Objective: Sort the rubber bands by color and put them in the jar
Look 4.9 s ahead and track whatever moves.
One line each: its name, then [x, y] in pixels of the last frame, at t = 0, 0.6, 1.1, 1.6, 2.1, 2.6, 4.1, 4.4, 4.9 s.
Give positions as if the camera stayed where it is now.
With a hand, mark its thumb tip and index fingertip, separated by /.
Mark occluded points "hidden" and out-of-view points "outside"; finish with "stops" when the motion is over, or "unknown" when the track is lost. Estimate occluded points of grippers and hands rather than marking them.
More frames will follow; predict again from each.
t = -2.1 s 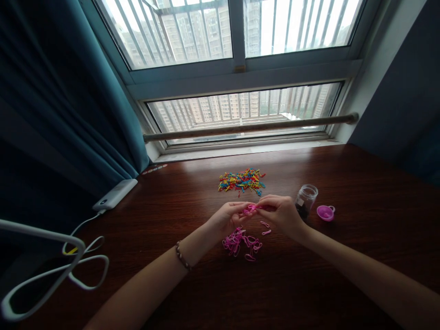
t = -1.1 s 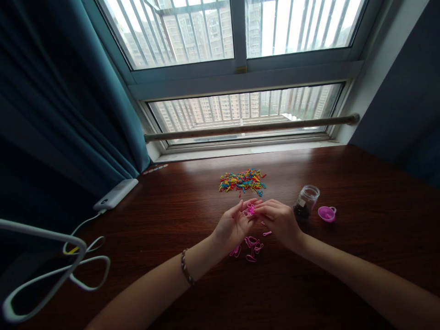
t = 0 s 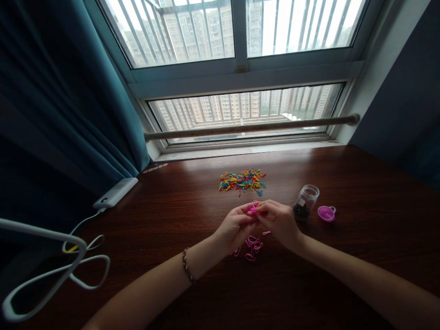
bunch of pink rubber bands: [252, 211] [252, 210] [253, 212] [250, 217] [253, 221] [296, 174] [307, 191] [307, 190] [303, 212]
left hand: [257, 221]/[261, 204] [257, 220]/[259, 204] [257, 219]/[256, 199] [256, 224]/[258, 200] [249, 235]/[259, 206] [268, 234]/[271, 217] [314, 210]/[309, 198] stops
right hand: [258, 214]/[256, 215] [260, 218]/[252, 216] [261, 217]/[254, 218] [254, 221]/[255, 224] [254, 227]/[258, 229] [299, 181]/[306, 181] [315, 190]/[315, 200] [313, 188]/[303, 183] [311, 187]/[294, 173]

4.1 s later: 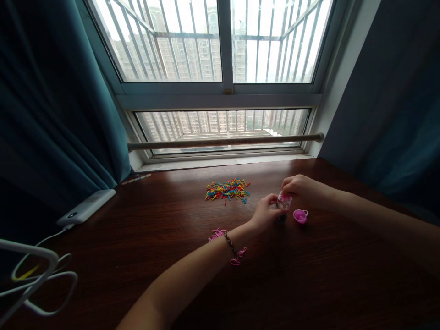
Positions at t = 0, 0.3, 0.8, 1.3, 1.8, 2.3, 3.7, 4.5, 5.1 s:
bunch of pink rubber bands: [284, 197] [284, 196] [281, 216] stops
bunch of pink rubber bands: hidden hidden hidden hidden [218, 243] [215, 241] [228, 227] stops
left hand: [289, 213]/[285, 202] [290, 212]/[285, 202] [290, 212]/[285, 203] [293, 214]/[286, 202] [237, 226]/[239, 223] [207, 257]/[221, 231] [230, 230]/[232, 229] [233, 231]/[233, 230] [233, 228]/[229, 228]
right hand: [287, 194]/[288, 203] [286, 193]/[279, 189] [285, 192]/[271, 181] [287, 192]/[269, 182] [275, 218]/[272, 221] [245, 239]/[244, 239] [229, 233]/[224, 225] [234, 233]/[234, 234] [234, 231]/[229, 231]

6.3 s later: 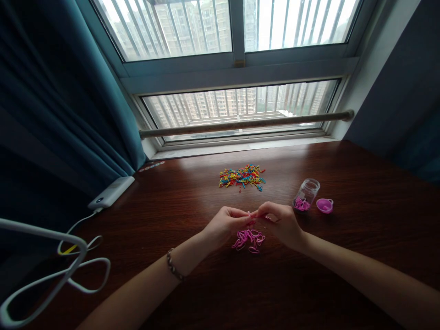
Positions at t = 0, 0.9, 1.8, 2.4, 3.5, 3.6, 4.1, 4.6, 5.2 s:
bunch of pink rubber bands: [250, 217] [251, 212] [314, 179] [314, 189] hidden hidden hidden hidden hidden
left hand: [253, 220]/[256, 220] [250, 214]/[248, 212] [314, 183]/[313, 180] [317, 185]/[320, 192] [300, 186]/[306, 190] [284, 196]/[289, 199] [241, 225]/[240, 223] [243, 228]/[242, 227] [243, 223]/[241, 225]
right hand: [256, 220]/[259, 219] [253, 220]/[250, 204] [301, 198]/[304, 183] [300, 197]/[304, 186] unknown

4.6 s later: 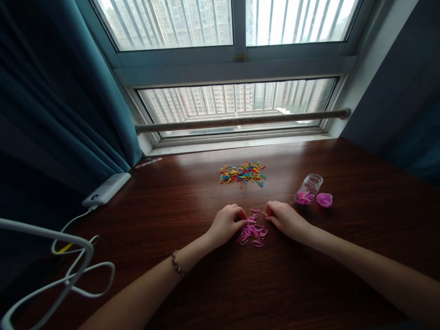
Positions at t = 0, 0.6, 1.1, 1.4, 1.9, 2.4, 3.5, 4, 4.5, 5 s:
bunch of pink rubber bands: [252, 225] [250, 223] [250, 222] [249, 224] [246, 227] [248, 222] [319, 170] [313, 177] [310, 180] [308, 195]
right hand: [269, 217]/[269, 217] [255, 218]/[255, 211] [252, 218]/[253, 221] [252, 221]/[251, 222] [249, 232]/[249, 230] [251, 222]/[247, 224] [323, 172]/[319, 172] [317, 177]/[315, 179] [315, 177]/[312, 181] [314, 174]/[313, 177]

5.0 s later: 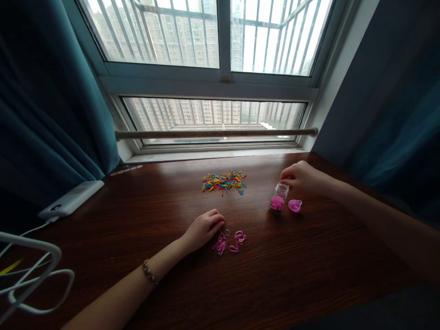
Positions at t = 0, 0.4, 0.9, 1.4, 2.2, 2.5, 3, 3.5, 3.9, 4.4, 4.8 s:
bunch of pink rubber bands: [222, 242] [221, 245] [223, 240] [225, 236] [242, 240] [243, 234] [258, 183] [287, 175] [285, 181] [286, 182] [284, 196]
left hand: [223, 222]/[226, 225] [226, 240]/[224, 230] [223, 248]/[219, 241] [223, 239]/[223, 243] [241, 244]/[237, 246] [244, 237]/[240, 236] [262, 189]/[260, 183] [291, 178]/[290, 175] [290, 183]/[288, 181] [290, 185]/[290, 183] [288, 185]/[286, 181]
right hand: [281, 182]/[281, 185] [251, 219]/[251, 223] [248, 231]/[246, 234] [248, 232]/[246, 237] [251, 228]/[249, 233] [252, 225]/[250, 231] [280, 194]/[275, 193] [306, 172]/[299, 173] [297, 176]/[290, 177] [292, 178]/[287, 180] [292, 178]/[287, 181]

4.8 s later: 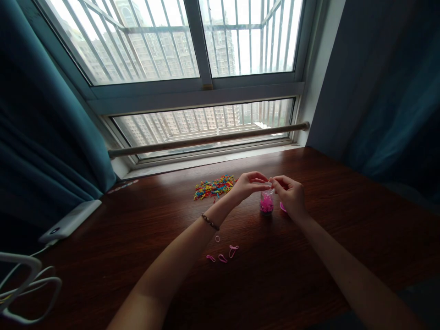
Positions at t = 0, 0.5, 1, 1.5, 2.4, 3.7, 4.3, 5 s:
small bunch of pink rubber bands: [222, 256] [222, 256] [220, 259] [214, 262] [211, 238] [263, 187] hidden hidden
left hand: [270, 188]/[269, 183] [251, 187]/[255, 190] [204, 262]/[207, 254] [210, 264]/[209, 263] [207, 242]/[211, 240] stops
right hand: [273, 180]/[270, 183] [271, 187]/[269, 189] [232, 254]/[233, 251] [223, 257]/[224, 261] [216, 236]/[218, 238] [265, 187]/[268, 186] [265, 193]/[263, 181] [267, 191]/[266, 177]

